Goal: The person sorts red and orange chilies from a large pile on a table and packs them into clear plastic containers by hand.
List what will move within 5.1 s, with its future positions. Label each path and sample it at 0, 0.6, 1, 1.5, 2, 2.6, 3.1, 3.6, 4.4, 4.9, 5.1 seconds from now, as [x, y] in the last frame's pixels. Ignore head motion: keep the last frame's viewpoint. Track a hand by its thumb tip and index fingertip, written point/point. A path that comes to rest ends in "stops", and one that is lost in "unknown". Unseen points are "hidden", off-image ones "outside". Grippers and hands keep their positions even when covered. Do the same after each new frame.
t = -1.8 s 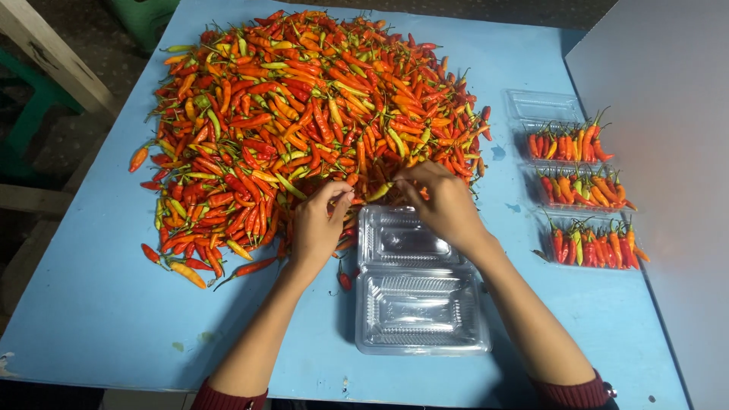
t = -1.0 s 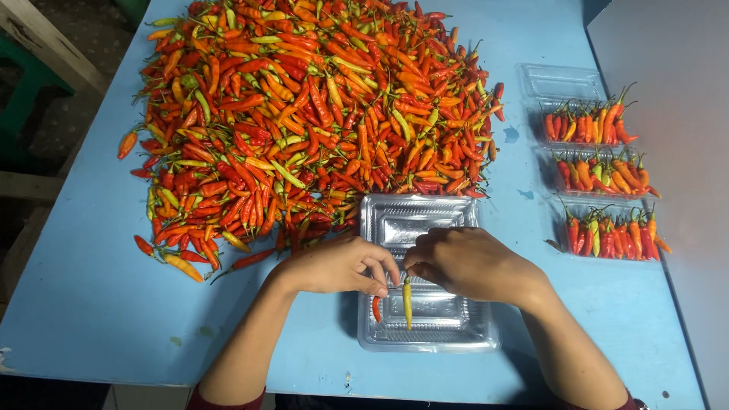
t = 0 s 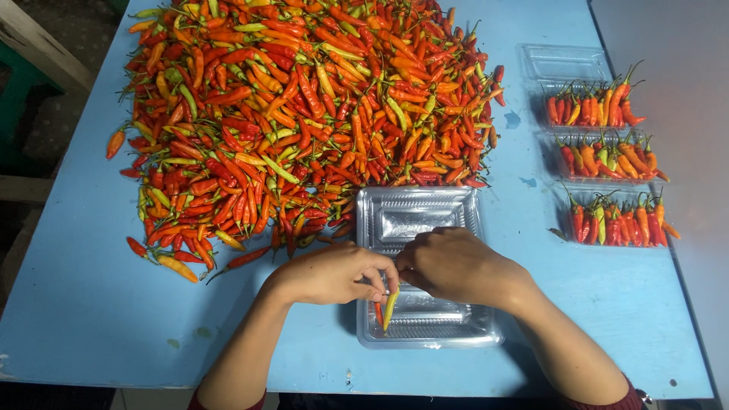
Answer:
yellow-orange chili: hidden hidden hidden hidden hidden hidden hidden [351, 194] [391, 311] stops
slim red chili: hidden hidden hidden hidden hidden hidden hidden hidden [421, 271] [399, 299] [397, 301]
left hand: [380, 296]/[392, 294] [382, 293]/[384, 293] [382, 297]/[384, 294] [381, 226]/[376, 233] [344, 193]/[347, 180] [344, 193]/[344, 187] [338, 180]/[338, 175] [347, 181]/[347, 174] [394, 296]/[401, 295] [384, 287]/[386, 286] [381, 287]/[384, 286]
right hand: [398, 274]/[413, 280] [394, 279]/[408, 280] [389, 275]/[410, 280] [399, 266]/[417, 261] [390, 195]/[382, 186] [407, 176]/[412, 172] [393, 175]/[400, 170] [388, 181]/[391, 172] [421, 259]/[430, 264] [403, 291]/[412, 292] [401, 290]/[412, 294]

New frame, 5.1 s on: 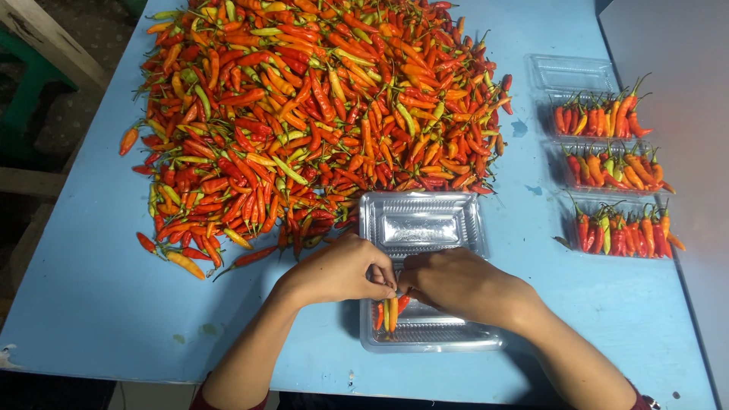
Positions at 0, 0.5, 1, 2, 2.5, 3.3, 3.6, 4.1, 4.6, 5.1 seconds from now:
small orange chili: hidden hidden hidden hidden hidden [384, 221] [410, 300] [411, 311] [409, 312] [407, 315]
plump red chili: hidden hidden hidden hidden hidden [411, 270] [421, 290] [427, 296] [412, 301] [417, 289]
left hand: [387, 290]/[389, 289] [387, 286]/[391, 287] [387, 290]/[388, 288] [348, 186]/[357, 173] [352, 186]/[367, 175] [386, 208]/[393, 203] [420, 292]/[423, 290] [414, 296]/[410, 293] stops
right hand: [406, 294]/[416, 298] [405, 296]/[413, 292] [405, 296]/[419, 287] [389, 205]/[389, 197] [384, 174]/[385, 171] [428, 256]/[415, 255] [440, 278]/[427, 279] [449, 291]/[434, 293] [433, 292]/[418, 295] [444, 287]/[429, 287]

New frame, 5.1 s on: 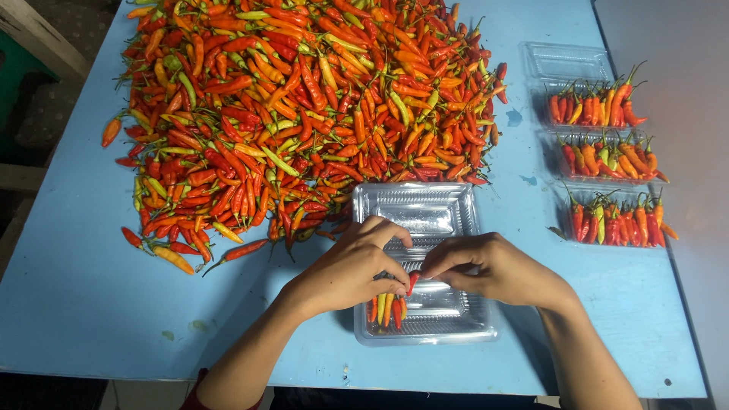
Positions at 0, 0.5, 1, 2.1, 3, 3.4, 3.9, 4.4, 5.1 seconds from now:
plump red chili: [412, 281] [411, 297] [412, 304] stops
left hand: [406, 291]/[403, 290] [403, 284]/[401, 286] [408, 293]/[405, 293] [383, 199]/[384, 190] [346, 164]/[346, 156] [340, 166]/[339, 159] [333, 161]/[332, 151] [335, 164]/[336, 156] [425, 272]/[435, 254]
right hand: [440, 278]/[424, 279] [433, 291]/[424, 294] [427, 290]/[415, 294] [420, 225]/[408, 219] [355, 163]/[355, 153] [376, 144]/[369, 139] [353, 157]/[346, 156] [358, 157]/[354, 151] [460, 262]/[452, 259]

